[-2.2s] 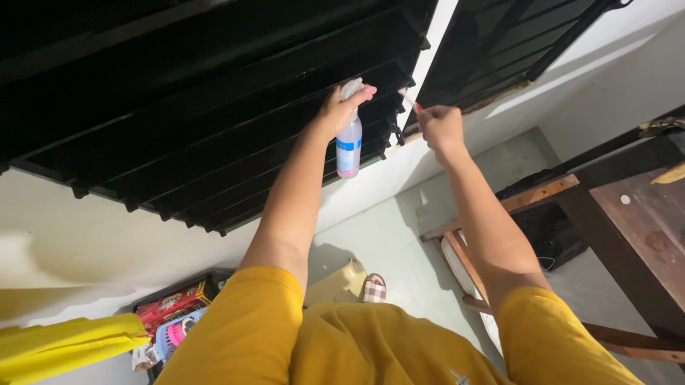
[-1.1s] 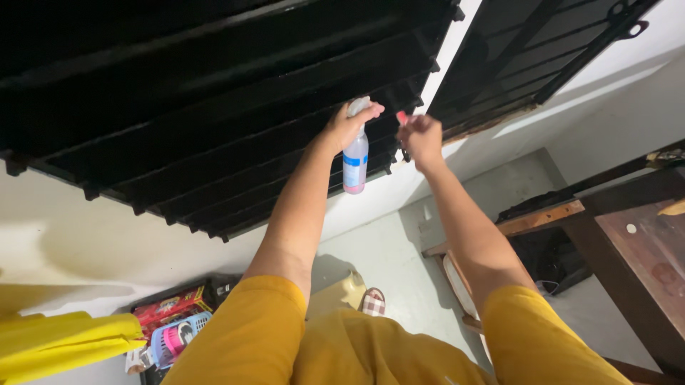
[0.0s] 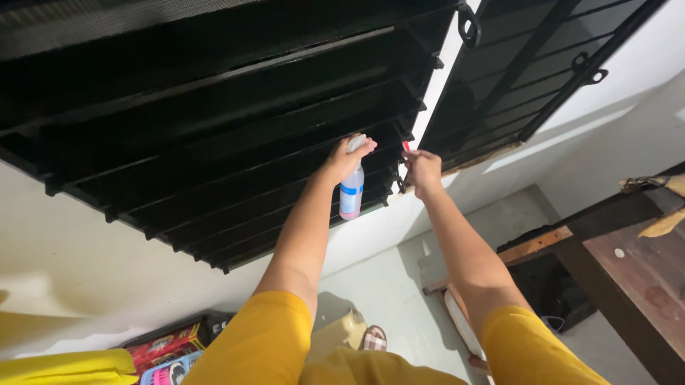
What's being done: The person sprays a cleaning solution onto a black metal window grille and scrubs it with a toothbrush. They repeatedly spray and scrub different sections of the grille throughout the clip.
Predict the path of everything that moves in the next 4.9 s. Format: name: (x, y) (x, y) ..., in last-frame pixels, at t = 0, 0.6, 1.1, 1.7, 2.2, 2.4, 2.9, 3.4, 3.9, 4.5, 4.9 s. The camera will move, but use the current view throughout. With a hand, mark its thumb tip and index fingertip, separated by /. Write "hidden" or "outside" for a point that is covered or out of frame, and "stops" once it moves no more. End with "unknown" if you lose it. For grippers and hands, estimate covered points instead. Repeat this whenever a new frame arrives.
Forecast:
clear spray bottle with blue label: (352, 184) (348, 189) (345, 184) (346, 180) (342, 182) (343, 183) (345, 185) (345, 184) (344, 188) (335, 194) (329, 202)
red and white toothbrush: (407, 147) (390, 159) (406, 151) (399, 159) (409, 153) (400, 162) (409, 158) (401, 147) (397, 148) (404, 152) (406, 162)
left hand: (371, 147)/(369, 145) (368, 147)/(368, 144) (363, 146)/(359, 143) (364, 140)/(362, 139) (362, 143)/(361, 142) (363, 143)/(361, 140) (361, 147)/(359, 144) (361, 146)/(358, 144) (361, 147)/(359, 147) (356, 155)/(350, 139) (348, 164)/(339, 142)
right hand: (404, 156)/(402, 157) (398, 166)/(391, 164) (405, 166)/(401, 168) (408, 168)/(402, 168) (411, 164)/(408, 168) (407, 167)/(404, 173) (413, 162)/(408, 169) (406, 160)/(404, 166) (404, 159)/(399, 162) (404, 165)/(402, 167) (413, 178)/(409, 178)

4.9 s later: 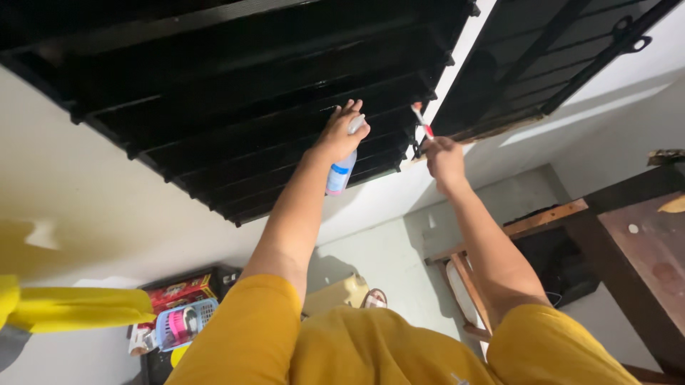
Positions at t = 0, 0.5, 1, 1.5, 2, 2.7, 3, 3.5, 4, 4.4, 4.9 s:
clear spray bottle with blue label: (344, 164) (344, 168) (349, 167) (350, 170) (354, 170) (350, 175) (351, 192) (328, 190) (337, 190) stops
red and white toothbrush: (427, 129) (431, 131) (417, 138) (414, 127) (427, 118) (437, 122) (439, 121) (385, 126) (429, 121) (421, 151) (404, 121)
left hand: (367, 126)/(359, 102) (367, 131)/(359, 103) (373, 131)/(367, 103) (372, 135)/(365, 107) (376, 134)/(372, 124) (372, 138)/(368, 131) (373, 162)/(366, 150) (347, 151)/(337, 146) (353, 152)/(344, 146) stops
right hand: (433, 146)/(428, 146) (425, 143)/(422, 146) (425, 156)/(418, 158) (434, 139)/(427, 123) (423, 148)/(419, 131) (431, 143)/(430, 130) (436, 142)/(435, 128) (391, 144)/(381, 128) (430, 147)/(428, 124) (423, 163)/(417, 158) (414, 131)/(407, 130)

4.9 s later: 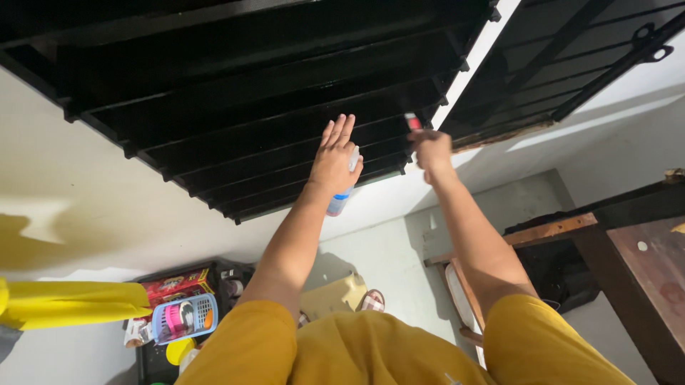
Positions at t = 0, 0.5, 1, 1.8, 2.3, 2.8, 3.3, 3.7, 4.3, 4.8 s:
clear spray bottle with blue label: (344, 191) (345, 192) (346, 192) (348, 194) (357, 192) (335, 194) (319, 200) (319, 200) (332, 200) (346, 199)
red and white toothbrush: (415, 125) (424, 111) (413, 117) (405, 118) (384, 126) (402, 125) (387, 134) (386, 146) (415, 145) (436, 138)
left hand: (360, 158)/(352, 153) (360, 156)/(351, 152) (361, 157)/(350, 153) (364, 159)/(354, 154) (377, 159)/(366, 152) (350, 160)/(339, 156) (337, 165)/(325, 160) (338, 165)/(327, 161) (349, 163)/(338, 157) (366, 164)/(354, 154)
right hand: (425, 136)/(417, 135) (417, 124)/(412, 129) (416, 123)/(411, 126) (397, 122)/(393, 126) (391, 130)/(385, 131) (401, 141)/(393, 136) (386, 154)/(382, 151) (394, 167)/(389, 160) (407, 165)/(402, 159) (429, 154)/(424, 154)

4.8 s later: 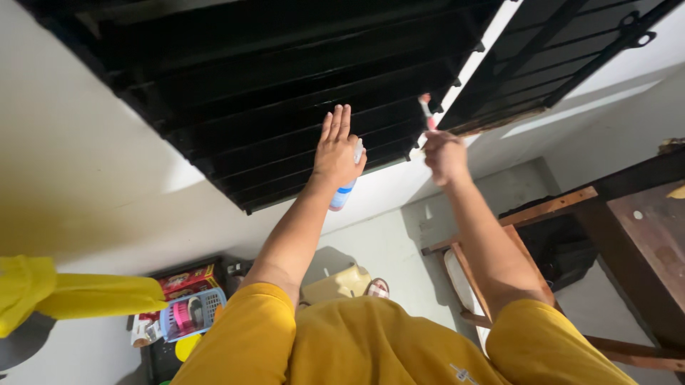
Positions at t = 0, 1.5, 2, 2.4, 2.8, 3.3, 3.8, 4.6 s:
clear spray bottle with blue label: (345, 186) (291, 197) (292, 195) (280, 195) (260, 198) (223, 209) (191, 212) (173, 210)
red and white toothbrush: (430, 122) (373, 133) (392, 117) (385, 118) (322, 124) (297, 123) (189, 132) (172, 151)
left hand: (363, 150)/(351, 142) (303, 160)/(291, 156) (302, 158)/(291, 156) (286, 157)/(276, 155) (260, 159)/(249, 158) (223, 167)/(214, 166) (189, 177)/(178, 174) (169, 172)/(157, 166)
right hand: (424, 138)/(419, 138) (369, 152)/(367, 153) (399, 145)/(395, 123) (381, 147)/(372, 130) (328, 152)/(316, 136) (300, 153)/(289, 136) (211, 148)/(195, 130) (181, 165)/(168, 153)

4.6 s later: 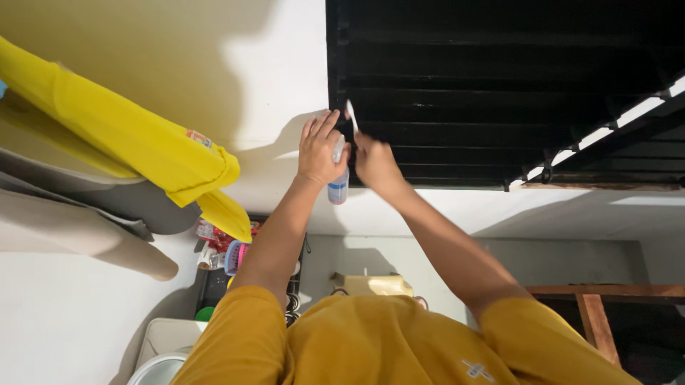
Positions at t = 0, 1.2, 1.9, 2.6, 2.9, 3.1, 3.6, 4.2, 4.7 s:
clear spray bottle with blue label: (339, 180) (380, 179) (411, 182) (406, 187) (400, 189) (418, 192) (391, 188) (308, 195) (302, 183)
red and white toothbrush: (356, 129) (447, 107) (488, 131) (469, 144) (523, 148) (471, 153) (443, 144) (388, 132) (353, 130)
left hand: (347, 146)/(339, 139) (396, 142)/(387, 138) (427, 145)/(416, 143) (418, 152)/(406, 154) (422, 156)/(411, 152) (438, 160)/(426, 153) (407, 154)/(397, 148) (317, 158)/(308, 148) (309, 146)/(303, 130)
right hand: (360, 143)/(353, 131) (451, 137)/(455, 132) (493, 157)/(487, 138) (478, 159)/(469, 156) (508, 158)/(496, 157) (490, 170)/(480, 172) (449, 166)/(438, 158) (390, 143)/(382, 143) (363, 136)/(356, 141)

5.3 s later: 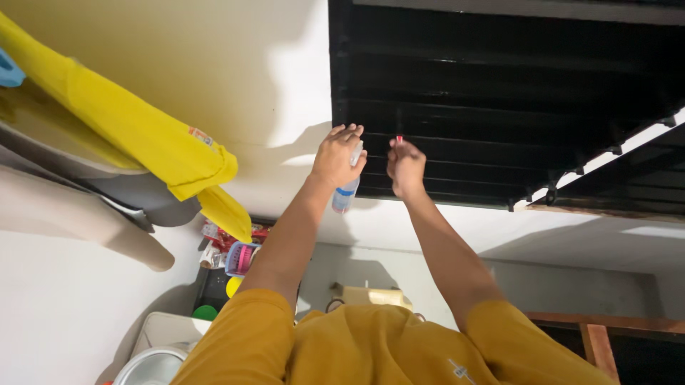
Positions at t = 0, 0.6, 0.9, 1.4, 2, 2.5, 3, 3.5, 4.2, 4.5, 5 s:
clear spray bottle with blue label: (347, 186) (341, 187) (342, 186) (337, 190) (314, 200) (313, 200) (333, 198) (380, 202) (430, 212) (443, 214) (458, 215)
red and white toothbrush: (399, 139) (359, 142) (359, 144) (359, 147) (375, 137) (348, 128) (375, 145) (466, 158) (473, 175) (567, 178) (568, 177)
left hand: (362, 151)/(360, 127) (357, 154)/(356, 130) (357, 151)/(356, 131) (354, 153)/(352, 128) (321, 164)/(316, 162) (324, 163)/(318, 156) (345, 165)/(338, 160) (399, 168)/(390, 165) (460, 181)/(451, 174) (474, 186)/(466, 178) (488, 187)/(480, 178)
right hand: (394, 147)/(385, 148) (365, 147)/(355, 147) (365, 147)/(359, 147) (364, 155)/(356, 160) (382, 147)/(371, 134) (358, 149)/(349, 134) (389, 172)/(383, 151) (458, 183)/(454, 161) (498, 195)/(491, 181) (547, 201)/(553, 185) (562, 196)/(562, 189)

